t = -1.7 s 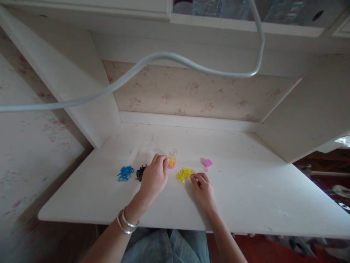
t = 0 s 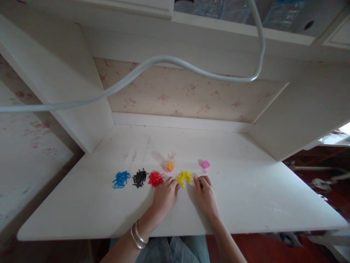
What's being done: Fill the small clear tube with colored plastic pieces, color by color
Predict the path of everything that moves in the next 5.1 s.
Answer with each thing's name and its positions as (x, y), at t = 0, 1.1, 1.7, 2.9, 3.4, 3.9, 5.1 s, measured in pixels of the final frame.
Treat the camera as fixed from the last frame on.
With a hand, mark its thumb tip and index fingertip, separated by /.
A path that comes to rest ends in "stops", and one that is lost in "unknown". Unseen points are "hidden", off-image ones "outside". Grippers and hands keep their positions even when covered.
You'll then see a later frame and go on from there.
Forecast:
small yellow plastic loop: (192, 180) (173, 155) hidden hidden hidden hidden hidden
small yellow plastic loop: hidden (175, 197) (175, 196) (172, 156) hidden hidden hidden
small yellow plastic loop: hidden hidden hidden hidden hidden (185, 186) (177, 155)
left hand: (178, 185)/(179, 187) (171, 194)/(173, 200) (171, 194)/(173, 199) (170, 153)/(171, 154) (172, 153)/(173, 154) (168, 168)/(169, 168) (173, 181)/(174, 183)
right hand: (196, 178)/(194, 184) (177, 152)/(174, 153) (180, 154)/(177, 154) (185, 188)/(182, 187) (186, 187)/(183, 188) (188, 186)/(184, 187) (183, 154)/(180, 156)

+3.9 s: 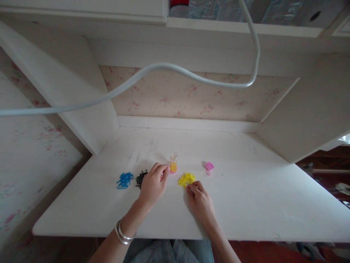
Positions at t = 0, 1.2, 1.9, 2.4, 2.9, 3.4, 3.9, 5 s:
small yellow plastic loop: (186, 188) (178, 156) hidden hidden hidden hidden hidden hidden
small yellow plastic loop: hidden (184, 196) (184, 196) (185, 194) (186, 191) (188, 191) (189, 191) (173, 155)
small yellow plastic loop: hidden hidden hidden hidden (177, 176) (171, 156) hidden hidden
left hand: (168, 170)/(170, 170) (175, 183)/(176, 185) (175, 182)/(176, 184) (174, 183)/(177, 184) (175, 178)/(178, 177) (169, 156)/(171, 155) (169, 157)/(172, 153) (168, 202)/(174, 202)
right hand: (190, 188)/(185, 189) (183, 156)/(181, 158) (185, 164)/(183, 166) (185, 194)/(183, 192) (188, 194)/(186, 194) (193, 192)/(190, 191) (193, 192)/(189, 191) (175, 152)/(175, 151)

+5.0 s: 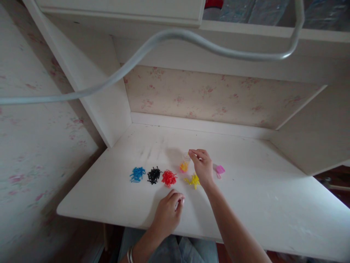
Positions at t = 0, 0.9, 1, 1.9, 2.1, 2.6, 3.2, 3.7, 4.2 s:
small yellow plastic loop: hidden hidden hidden hidden hidden (192, 182) (190, 170) (187, 154) hidden
left hand: (181, 199)/(186, 200) (181, 199)/(186, 200) (182, 198)/(187, 198) (183, 180)/(186, 179) (185, 180)/(187, 181) (186, 184)/(193, 180) (188, 170)/(189, 169) (187, 151)/(187, 152) (189, 150)/(188, 151)
right hand: (191, 151)/(189, 151) (201, 176)/(198, 176) (200, 185)/(197, 185) (209, 188)/(204, 191) (209, 188)/(204, 190) stops

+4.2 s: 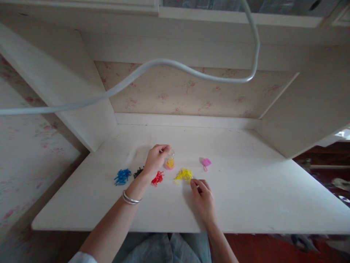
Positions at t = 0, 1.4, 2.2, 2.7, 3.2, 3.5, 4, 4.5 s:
small yellow plastic loop: (189, 181) (171, 153) hidden hidden hidden hidden hidden hidden
small yellow plastic loop: hidden hidden hidden hidden hidden (176, 181) (169, 153) hidden
left hand: (170, 147)/(170, 148) (163, 191)/(167, 196) (165, 192)/(169, 196) (175, 190)/(172, 189) (176, 183)/(176, 183) (173, 181)/(175, 183) (166, 151)/(167, 151) (164, 150)/(166, 151)
right hand: (193, 182)/(190, 182) (176, 151)/(173, 151) (185, 162)/(184, 163) (191, 188)/(191, 183) (194, 187)/(190, 185) (193, 187)/(190, 186) (195, 186)/(192, 184) (195, 185)/(192, 185)

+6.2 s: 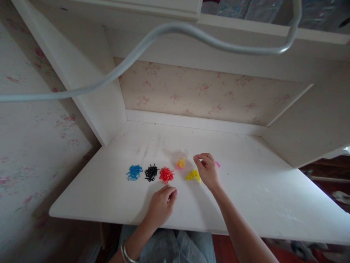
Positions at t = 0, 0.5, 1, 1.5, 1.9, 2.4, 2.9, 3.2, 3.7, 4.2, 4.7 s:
small yellow plastic loop: hidden hidden hidden (185, 164) (186, 153) hidden hidden hidden hidden hidden hidden
small yellow plastic loop: hidden hidden hidden hidden (200, 181) (200, 183) (199, 181) (200, 181) (189, 152) (184, 151) hidden
left hand: (176, 192)/(178, 196) (183, 188)/(185, 187) (186, 180)/(187, 180) (183, 166)/(184, 166) (184, 151)/(185, 150) (181, 160)/(181, 157) (188, 182)/(188, 178) (190, 178)/(190, 179) (188, 177)/(188, 178) (188, 177)/(188, 179) (188, 176)/(191, 175)
right hand: (196, 158)/(194, 159) (201, 185)/(200, 182) (205, 181)/(201, 182) (204, 183)/(200, 183) (202, 184)/(200, 181) (204, 186)/(201, 184) (203, 185)/(199, 184) (203, 183)/(199, 182) (194, 153)/(191, 153) (189, 151)/(186, 150) (199, 175)/(195, 174)

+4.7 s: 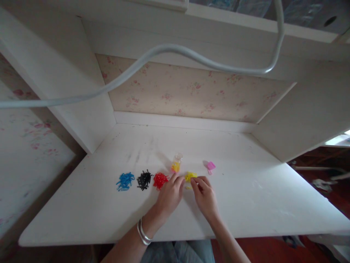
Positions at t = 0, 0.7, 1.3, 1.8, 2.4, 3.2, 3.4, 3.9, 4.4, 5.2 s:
small yellow plastic loop: hidden hidden hidden (192, 188) (186, 157) hidden hidden hidden hidden hidden
left hand: (184, 181)/(186, 180) (178, 159)/(179, 157) (177, 156)/(179, 154) (173, 181)/(175, 179) (168, 205)/(172, 203) (166, 206)/(172, 204) (167, 206)/(172, 205) (179, 195)/(180, 196) (184, 185)/(184, 184) (184, 183)/(184, 184)
right hand: (194, 179)/(190, 179) (194, 189)/(189, 188) (195, 191)/(190, 186) (196, 188)/(192, 188) (190, 157)/(187, 154) (189, 154)/(186, 152) (198, 162)/(194, 162) (198, 186)/(196, 182) (203, 185)/(197, 183) (209, 182)/(204, 182)

